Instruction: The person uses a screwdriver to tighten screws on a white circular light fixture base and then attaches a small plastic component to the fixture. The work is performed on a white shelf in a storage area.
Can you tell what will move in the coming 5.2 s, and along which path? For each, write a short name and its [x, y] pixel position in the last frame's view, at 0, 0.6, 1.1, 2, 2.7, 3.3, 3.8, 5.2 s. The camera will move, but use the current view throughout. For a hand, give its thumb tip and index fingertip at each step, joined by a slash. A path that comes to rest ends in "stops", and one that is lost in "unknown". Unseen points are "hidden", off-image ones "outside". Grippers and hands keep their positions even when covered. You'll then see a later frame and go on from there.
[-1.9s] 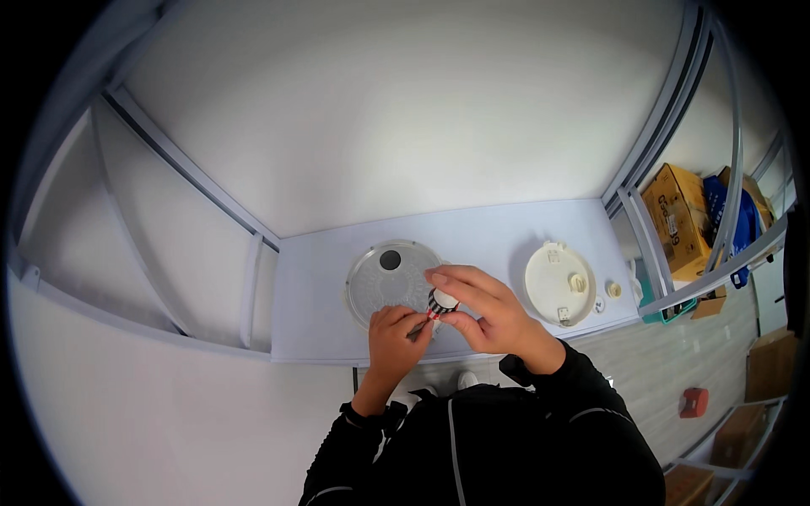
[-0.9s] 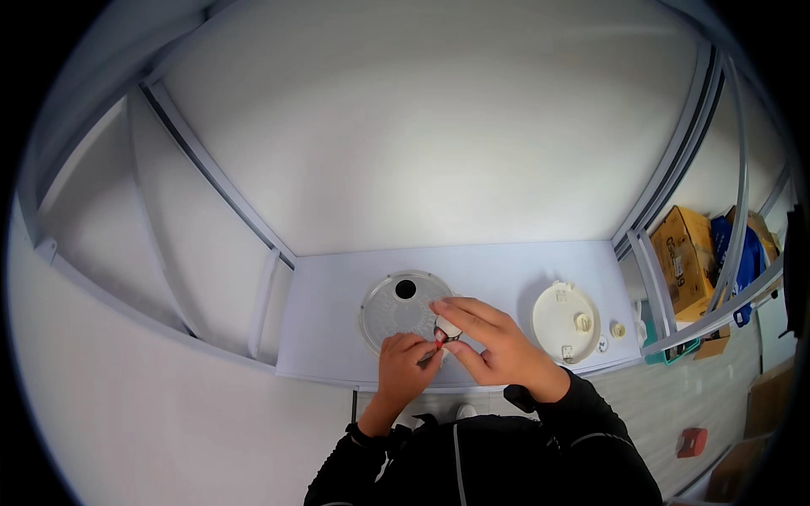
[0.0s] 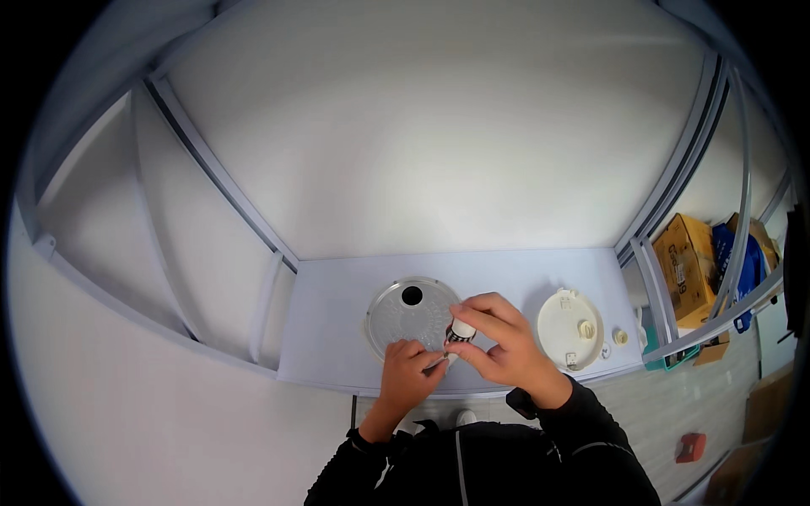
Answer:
screwdriver with black, red and white handle: [459, 333] [458, 330] [453, 325] [441, 325] [473, 319] [527, 363] [592, 381] [685, 350]
left hand: [443, 363]/[441, 357] [445, 362]/[443, 356] [446, 363]/[443, 358] [446, 361]/[441, 357] [439, 358]/[434, 356] [416, 357]/[413, 344] [473, 368]/[475, 363] [556, 368]/[568, 355]
right hand: [452, 347]/[449, 308] [457, 337]/[453, 298] [443, 340]/[441, 299] [430, 348]/[426, 295] [449, 336]/[478, 283] [504, 352]/[529, 329] [575, 373]/[594, 359] [671, 349]/[684, 330]

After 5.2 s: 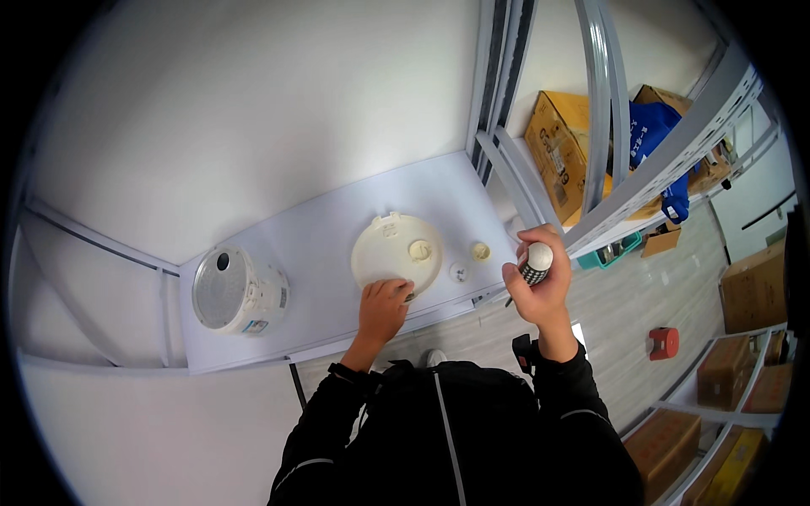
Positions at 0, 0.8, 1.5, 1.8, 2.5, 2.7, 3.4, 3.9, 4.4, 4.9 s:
screwdriver with black, red and white handle: [533, 266] [526, 262] [429, 282] [413, 276] [407, 280] [402, 284] [413, 280] [420, 258] [408, 282] [455, 272]
white round plastic lid with hinged handle: [396, 254] [389, 257] [364, 254] [379, 254] [377, 262] [374, 260] [363, 264] [377, 269] [370, 267] [330, 267]
left hand: [402, 302]/[411, 286] [392, 304]/[398, 286] [341, 277]/[345, 271] [364, 294]/[361, 278] [358, 301]/[359, 281] [358, 304]/[355, 284] [361, 308]/[353, 291] [376, 322]/[369, 295] [372, 299]/[360, 273] [304, 280]/[298, 266]
right hand: [508, 266]/[519, 238] [501, 264]/[510, 232] [421, 294]/[416, 274] [392, 293]/[396, 264] [388, 300]/[393, 273] [385, 303]/[389, 277] [383, 286]/[392, 269] [389, 272]/[404, 245] [384, 298]/[382, 266] [422, 281]/[428, 241]

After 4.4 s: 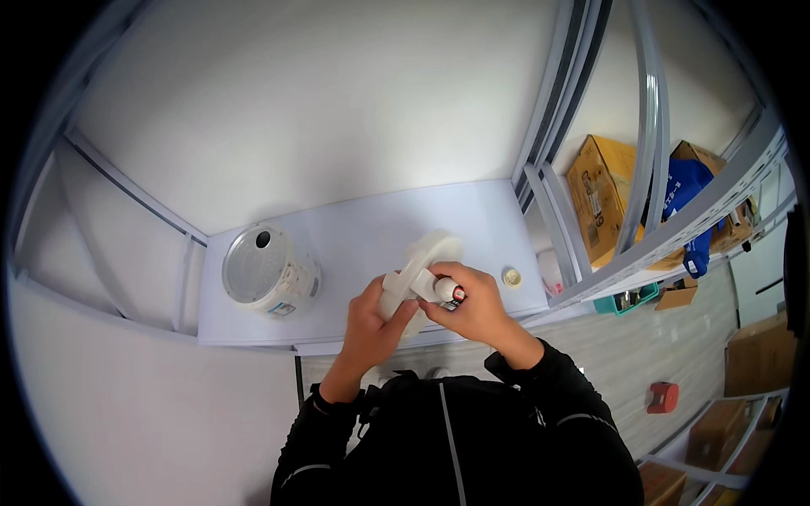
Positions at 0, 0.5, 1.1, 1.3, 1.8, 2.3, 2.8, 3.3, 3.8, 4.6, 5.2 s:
screwdriver with black, red and white handle: [449, 292] [496, 290] [511, 288] [505, 291] [465, 303] [467, 298] [480, 299] [527, 273] [488, 286] [466, 291] [452, 305]
white round plastic lid with hinged handle: [416, 272] [376, 264] [382, 262] [388, 263] [427, 266] [435, 267] [438, 266] [429, 269] [427, 269] [429, 264] [434, 263]
left hand: [414, 301]/[406, 276] [347, 272]/[342, 258] [348, 276]/[340, 258] [359, 282]/[347, 258] [412, 297]/[395, 271] [424, 299]/[407, 272] [423, 295]/[406, 268] [409, 269]/[396, 253] [416, 274]/[403, 255] [430, 292]/[414, 266] [431, 293]/[412, 278]
right hand: [423, 303]/[428, 273] [464, 293]/[476, 257] [478, 286]/[496, 254] [471, 290]/[487, 257] [439, 305]/[445, 271] [442, 303]/[448, 270] [451, 300]/[462, 266] [495, 271]/[509, 240] [459, 288]/[469, 252] [438, 298]/[447, 265] [431, 306]/[436, 277]

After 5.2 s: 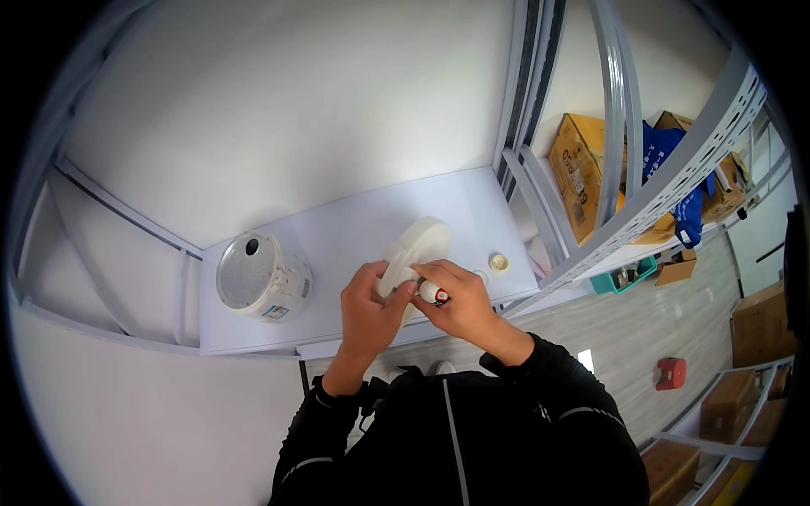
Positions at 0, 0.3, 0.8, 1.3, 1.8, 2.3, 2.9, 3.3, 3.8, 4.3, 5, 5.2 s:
screwdriver with black, red and white handle: [433, 293] [443, 286] [459, 275] [442, 292] [451, 288] [469, 275] [512, 271] [548, 301] [557, 316] [557, 317] [500, 286] [494, 281]
white round plastic lid with hinged handle: [413, 254] [403, 250] [385, 262] [386, 278] [397, 269] stops
left hand: [411, 283]/[392, 271] [404, 287]/[393, 280] [400, 314]/[402, 310] [392, 321]/[397, 317] [401, 312]/[404, 312] [409, 314]/[413, 309] [454, 305]/[455, 297] [473, 295]/[474, 284] [477, 285]/[475, 282] [483, 280]/[480, 279] [428, 297]/[428, 292] [401, 303]/[403, 297]
right hand: [412, 296]/[414, 267] [419, 292]/[421, 258] [431, 267]/[441, 230] [424, 289]/[433, 259] [431, 284]/[437, 256] [447, 272]/[460, 249] [492, 262]/[497, 244] [529, 294]/[534, 276] [539, 308]/[546, 291] [540, 309]/[546, 292] [479, 286]/[481, 269] unknown

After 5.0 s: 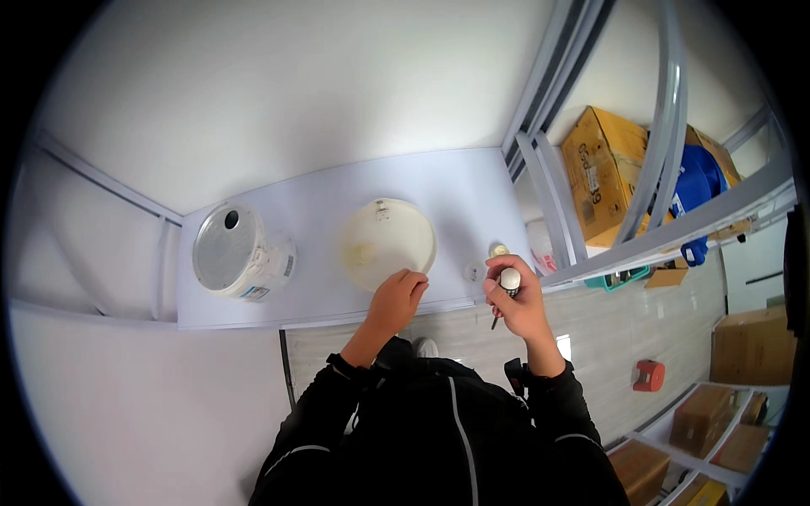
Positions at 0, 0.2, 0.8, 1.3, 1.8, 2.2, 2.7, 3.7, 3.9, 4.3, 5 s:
screwdriver with black, red and white handle: [506, 287] [500, 281] [481, 264] [493, 272] [481, 274] [466, 265] [461, 268] stops
white round plastic lid with hinged handle: [389, 244] [389, 244] [389, 244] [389, 244] [390, 245] [387, 247] [382, 242] [377, 250] [370, 249] [364, 243] [369, 242]
left hand: [423, 286]/[423, 280] [392, 290]/[395, 283] [385, 289]/[383, 285] [383, 270]/[385, 265] [371, 250]/[368, 245] [355, 269]/[352, 264] [352, 273]/[349, 269] [350, 273]/[349, 268] [357, 286]/[355, 280] [363, 282]/[364, 278] [369, 282]/[371, 279]

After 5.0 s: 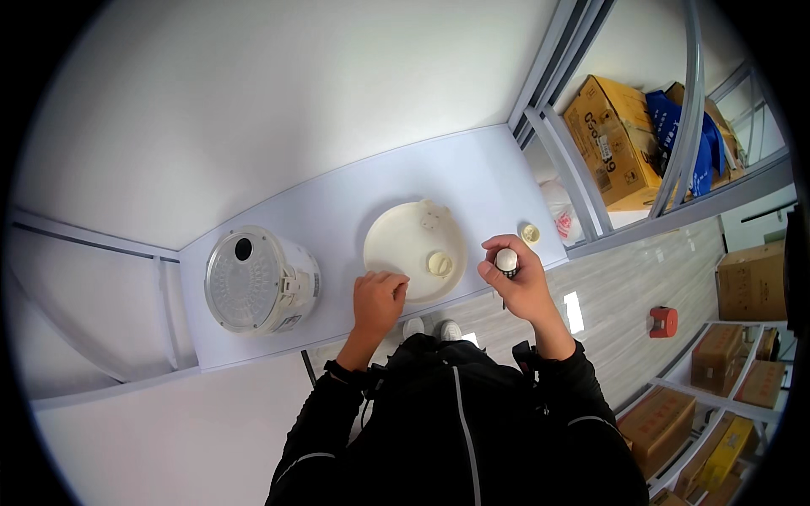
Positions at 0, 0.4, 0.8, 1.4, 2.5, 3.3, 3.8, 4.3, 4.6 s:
screwdriver with black, red and white handle: [506, 266] [507, 267] [507, 268] [460, 273] [454, 275] [446, 280] [446, 279] [455, 277] [454, 274]
left hand: [404, 285]/[405, 281] [404, 286]/[405, 282] [406, 288]/[404, 278] [421, 290]/[419, 283] [433, 289]/[432, 283] stops

